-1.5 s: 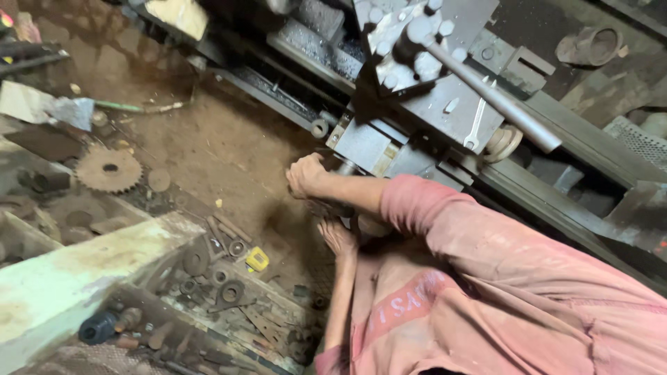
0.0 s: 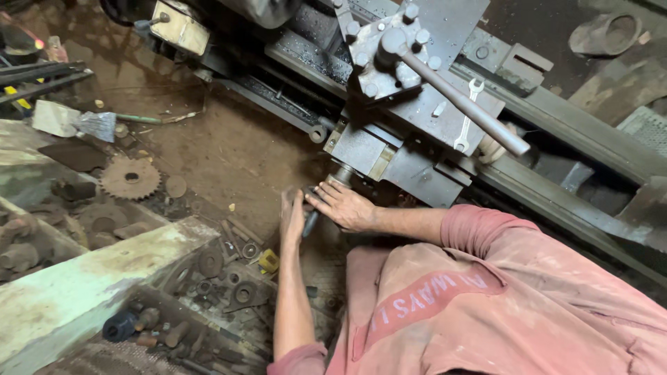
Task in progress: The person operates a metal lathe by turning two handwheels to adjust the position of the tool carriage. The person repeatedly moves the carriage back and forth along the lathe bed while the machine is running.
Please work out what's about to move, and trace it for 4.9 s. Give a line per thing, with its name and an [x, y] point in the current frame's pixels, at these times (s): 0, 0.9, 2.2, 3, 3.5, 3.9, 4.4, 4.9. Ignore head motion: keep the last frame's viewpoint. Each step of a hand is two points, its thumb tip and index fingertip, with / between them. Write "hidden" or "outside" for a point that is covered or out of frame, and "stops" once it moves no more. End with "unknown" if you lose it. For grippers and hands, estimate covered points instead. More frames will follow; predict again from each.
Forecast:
cross-slide handwheel with brass collar: [318, 202] [335, 200] [340, 210] [320, 204] [317, 199] [326, 205] [340, 204] [332, 208]
left hand: [298, 194]/[302, 192] [325, 195]/[315, 182] [360, 217]/[343, 216] [302, 195]/[323, 215] [298, 177]/[312, 200] [317, 198]/[304, 191] [366, 217]/[329, 198] [347, 215]/[340, 209]
right hand: [338, 221]/[309, 194] [309, 198]/[311, 184] [314, 207]/[315, 203] [334, 218]/[321, 194] [341, 225]/[305, 193] [318, 206]/[312, 184] [308, 191]/[315, 187] [319, 201]/[313, 189]

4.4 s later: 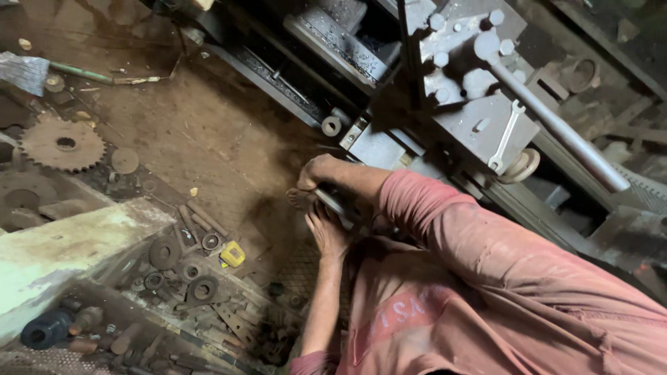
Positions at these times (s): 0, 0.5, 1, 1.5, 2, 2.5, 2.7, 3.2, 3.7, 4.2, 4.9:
cross-slide handwheel with brass collar: [333, 203] [326, 207] [315, 198] [313, 205] [321, 198] [326, 197] [329, 201] [340, 205] stops
left hand: [359, 218]/[323, 195] [337, 214]/[327, 206] [288, 178]/[315, 195] [310, 218]/[294, 184] [310, 188]/[308, 178] [346, 231]/[342, 234] [353, 231]/[351, 237] [331, 206]/[323, 205] [358, 227]/[350, 239] [360, 231]/[356, 242] [331, 207]/[330, 187]
right hand: [300, 186]/[307, 182] [322, 200]/[315, 185] [340, 219]/[315, 199] [316, 215]/[294, 171] [346, 229]/[325, 196] [428, 246]/[433, 228] [425, 242]/[439, 224] [414, 236]/[448, 231] [414, 239]/[441, 235] [423, 244]/[436, 237] [419, 242]/[435, 236]

